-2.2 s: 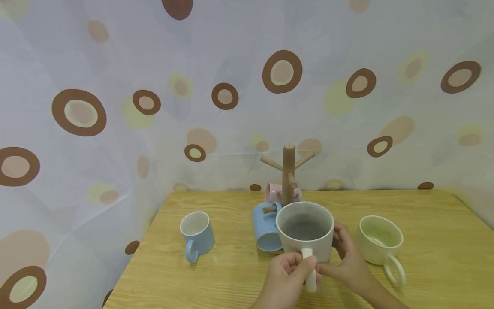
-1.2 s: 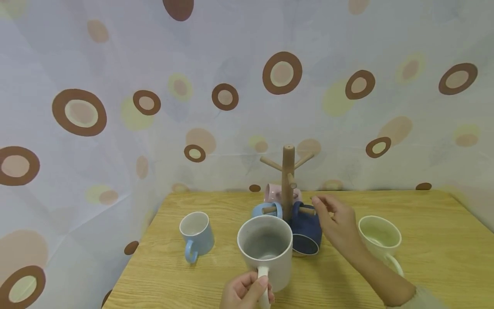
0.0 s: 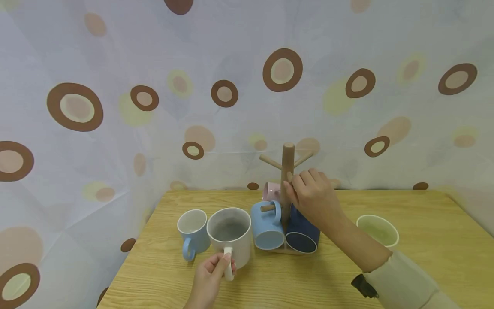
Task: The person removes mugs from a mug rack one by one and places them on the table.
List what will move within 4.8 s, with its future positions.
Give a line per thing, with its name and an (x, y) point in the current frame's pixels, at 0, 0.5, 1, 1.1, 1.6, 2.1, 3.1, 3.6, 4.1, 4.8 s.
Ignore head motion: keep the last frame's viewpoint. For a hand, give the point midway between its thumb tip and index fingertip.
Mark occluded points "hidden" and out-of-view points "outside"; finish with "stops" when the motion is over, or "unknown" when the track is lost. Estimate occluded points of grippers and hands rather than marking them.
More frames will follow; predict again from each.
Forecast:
large white mug: (230, 238) (230, 231) (231, 229) stops
left hand: (239, 254) (238, 246) (238, 241) (238, 241) (237, 241) (238, 241) (237, 246) (235, 243) (251, 219) (270, 206)

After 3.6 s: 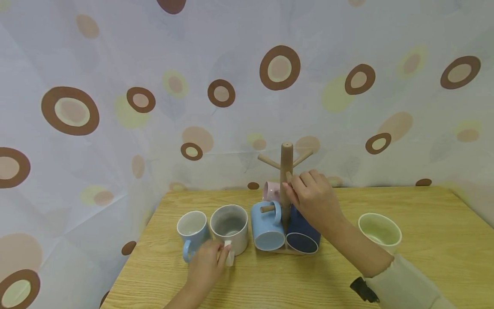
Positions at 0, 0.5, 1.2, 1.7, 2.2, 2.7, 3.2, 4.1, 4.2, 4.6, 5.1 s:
navy blue mug: (303, 231) (303, 231) (303, 231) (303, 231) (304, 230) (308, 229) (313, 225) (318, 221) stops
wooden mug rack: (286, 189) (286, 189) (286, 189) (286, 189) (287, 189) (290, 190) (293, 189) (296, 189) stops
light blue mug: (268, 227) (268, 227) (268, 227) (268, 227) (273, 230) (277, 233) (284, 235) (292, 238) stops
left hand: (235, 245) (251, 221) (269, 207) (270, 208) (272, 209) (275, 211) (281, 212) (288, 213) stops
right hand: (295, 183) (294, 182) (294, 181) (295, 181) (297, 181) (302, 183) (311, 182) (319, 181) (320, 179) (334, 182) (330, 200)

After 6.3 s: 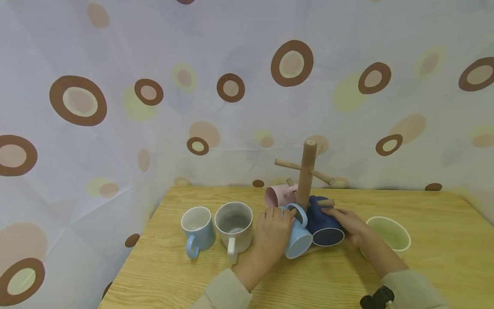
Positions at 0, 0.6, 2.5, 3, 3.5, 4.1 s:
navy blue mug: (325, 222) (329, 222) hidden hidden (356, 214) (356, 231)
left hand: (293, 212) (294, 213) (294, 213) (295, 213) (293, 215) (302, 218)

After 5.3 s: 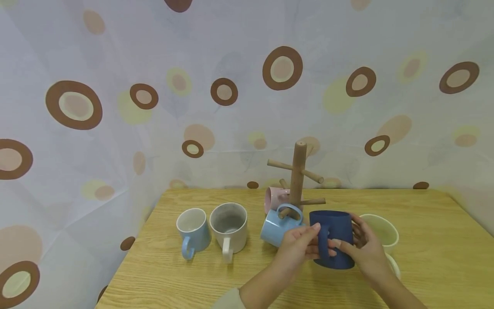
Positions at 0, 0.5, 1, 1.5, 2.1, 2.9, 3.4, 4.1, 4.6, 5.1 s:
navy blue mug: (332, 239) (325, 243) (318, 247) (310, 250) (296, 251) (281, 261) (279, 268) (272, 270) (268, 273) (267, 274)
left hand: (329, 226) (328, 234) (322, 241) (317, 253) (304, 261) (288, 271) (288, 279) (282, 281) (280, 284) (279, 284)
right hand: (343, 222) (337, 228) (328, 233) (322, 238) (313, 241) (323, 201) stops

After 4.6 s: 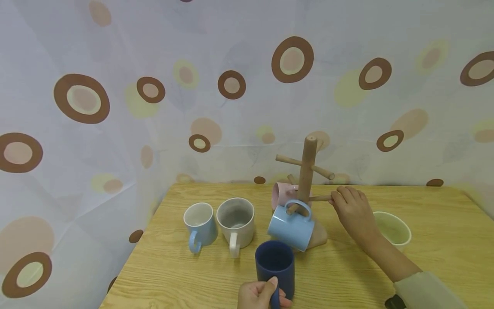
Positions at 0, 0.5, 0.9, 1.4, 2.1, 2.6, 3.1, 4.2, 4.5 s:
left hand: (287, 281) (286, 282) (287, 287) (288, 297) (288, 298) (270, 296) (273, 245) (294, 218) (292, 217)

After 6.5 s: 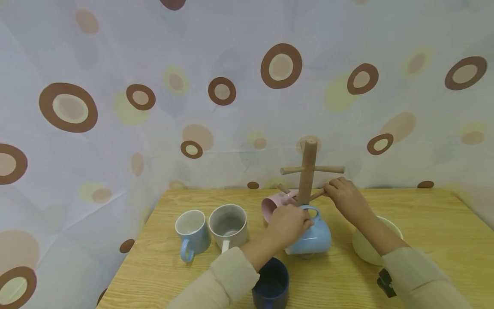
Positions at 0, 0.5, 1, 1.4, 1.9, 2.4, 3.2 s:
left hand: (313, 221) (314, 222) (302, 209) (288, 191) (288, 176) (295, 172) (293, 170)
right hand: (325, 191) (326, 189) (333, 194) (336, 225) (333, 247) (327, 240) (320, 227)

